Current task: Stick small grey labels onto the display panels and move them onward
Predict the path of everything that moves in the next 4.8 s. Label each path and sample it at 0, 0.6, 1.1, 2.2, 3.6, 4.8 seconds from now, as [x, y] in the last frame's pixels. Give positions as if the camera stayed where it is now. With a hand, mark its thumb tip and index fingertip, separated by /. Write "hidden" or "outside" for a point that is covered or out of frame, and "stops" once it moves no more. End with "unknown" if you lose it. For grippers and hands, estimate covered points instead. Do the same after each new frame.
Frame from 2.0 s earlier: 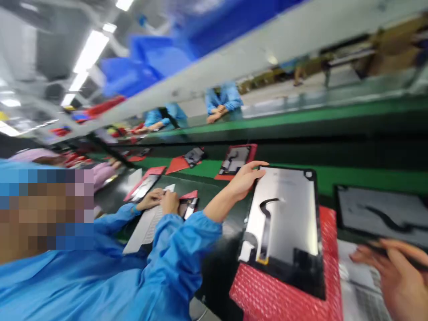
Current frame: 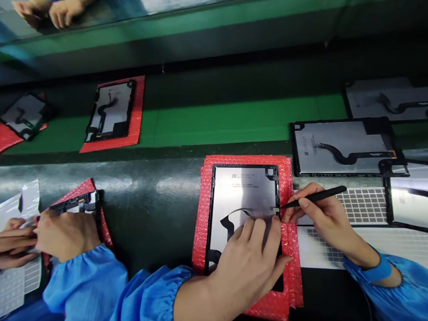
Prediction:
black tweezers: [313, 197] [310, 194] [310, 193] [354, 258] [239, 193] [249, 191]
left hand: [283, 254]/[276, 220] [285, 255]/[276, 219] [285, 251]/[276, 213] [298, 306]/[305, 260] [257, 268]/[255, 227] [247, 288]/[231, 252]
right hand: [299, 200]/[295, 201] [295, 196]/[293, 201] [294, 196]/[292, 200] [329, 259]/[328, 254] [224, 196]/[229, 198] [237, 189]/[241, 195]

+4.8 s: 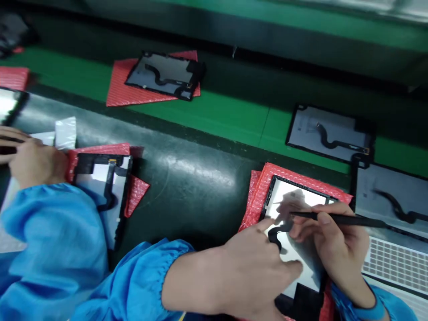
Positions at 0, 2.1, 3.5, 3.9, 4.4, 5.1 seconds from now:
black tweezers: [338, 219] outside [414, 263] [425, 262] [366, 235] [368, 237]
display panel with flex cable: [331, 134] [303, 93] [270, 231] [284, 238] stops
small grey label: hidden hidden hidden [359, 252] [320, 236] [321, 235]
left hand: [302, 313]/[279, 267] [276, 63]/[261, 68] [275, 217]/[265, 179] [313, 268]/[320, 248] [320, 279]/[313, 244] [315, 273]/[317, 238]
right hand: [323, 212]/[318, 217] outside/[402, 242] [396, 256]/[381, 252] [419, 260]/[392, 254] [352, 232]/[340, 232] [351, 234]/[347, 235]

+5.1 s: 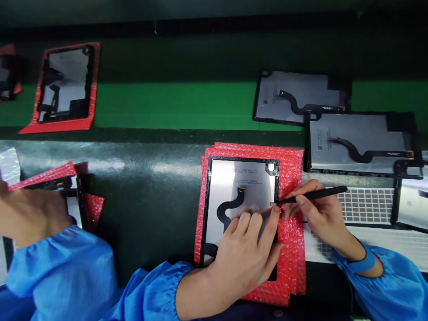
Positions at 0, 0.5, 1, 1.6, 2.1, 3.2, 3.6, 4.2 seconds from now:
black tweezers: [312, 195] [323, 194] [387, 259] [353, 259] [380, 254] [218, 190] [231, 187] [345, 222]
display panel with flex cable: [241, 218] [241, 218] [241, 218] [241, 218] [241, 218] [241, 218] [241, 218] [237, 235]
red bubble-wrap sleeve: [245, 225] [245, 225] [245, 225] [245, 225] [245, 225] [245, 225] [245, 225] [240, 239]
left hand: [276, 240]/[275, 207] [278, 244]/[276, 209] [303, 269]/[291, 219] [303, 308]/[304, 259] outside/[274, 272] [33, 189]/[73, 163] [187, 247]/[187, 230] [201, 213]/[201, 222]
right hand: [297, 196]/[295, 198] [308, 194]/[305, 196] [358, 255]/[354, 250] [333, 260]/[326, 254] [351, 249]/[344, 248] [205, 197]/[205, 193] [216, 193]/[217, 190] [326, 215]/[325, 210]

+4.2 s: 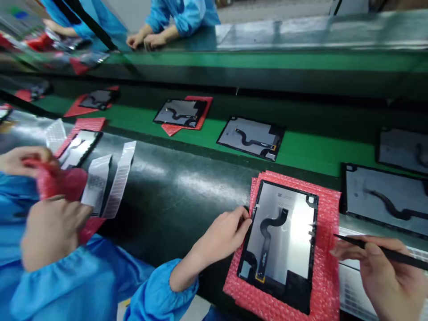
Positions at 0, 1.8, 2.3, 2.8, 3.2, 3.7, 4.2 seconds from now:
black tweezers: [385, 252] outside [422, 270] [424, 269] [388, 240] [358, 227] [357, 226]
display panel with flex cable: [280, 244] [311, 135] stops
display panel with flex cable: [251, 137] [218, 108] [274, 221] [277, 227] [288, 229] stops
red bubble-wrap sleeve: [281, 250] [312, 140] stops
small grey label: hidden hidden hidden [374, 261] [338, 237] [318, 227] [317, 229]
left hand: [250, 218]/[247, 226] [203, 82]/[202, 85] [285, 187]/[274, 167] [272, 204]/[272, 183] [323, 265]/[318, 245] [320, 275]/[315, 237] [320, 276]/[317, 233]
right hand: [366, 242]/[365, 242] outside [398, 263]/[389, 262] [403, 262]/[394, 263] [373, 236]/[367, 239] [343, 224]/[339, 227] [342, 224]/[340, 226]

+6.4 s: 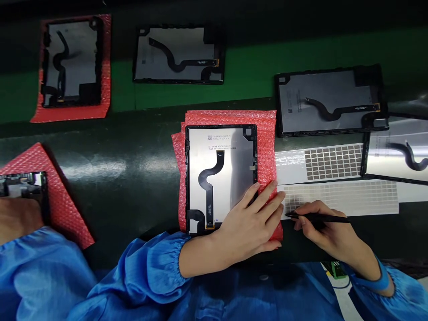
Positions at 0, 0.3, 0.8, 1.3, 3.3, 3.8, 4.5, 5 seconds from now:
black tweezers: [318, 218] [325, 214] [245, 158] [202, 151] hidden hidden [359, 167] [353, 155]
display panel with flex cable: [221, 180] [221, 180] [221, 180] [221, 180] [187, 74] [107, 17] stops
display panel with flex cable: [179, 54] [179, 54] [179, 54] [179, 54] [179, 54] [155, 61] [101, 75] [222, 177]
red bubble-wrap sleeve: [225, 182] [225, 182] [225, 182] [225, 182] [185, 81] [107, 27] stops
left hand: [282, 246]/[280, 209] [282, 244]/[280, 207] [244, 242]/[229, 186] [233, 222]/[234, 197] [169, 51]/[166, 50] unknown
right hand: [297, 221]/[296, 217] [305, 217]/[303, 217] [227, 164]/[232, 166] [186, 156]/[196, 159] unknown

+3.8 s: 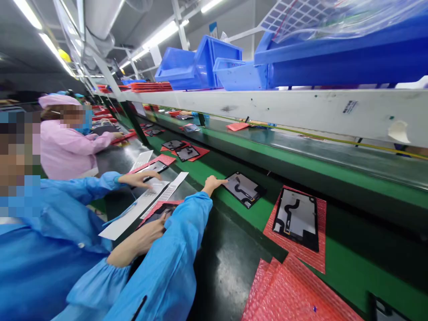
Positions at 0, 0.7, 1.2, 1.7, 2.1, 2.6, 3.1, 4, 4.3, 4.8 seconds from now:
display panel with flex cable: [276, 199] [258, 196] outside outside outside stops

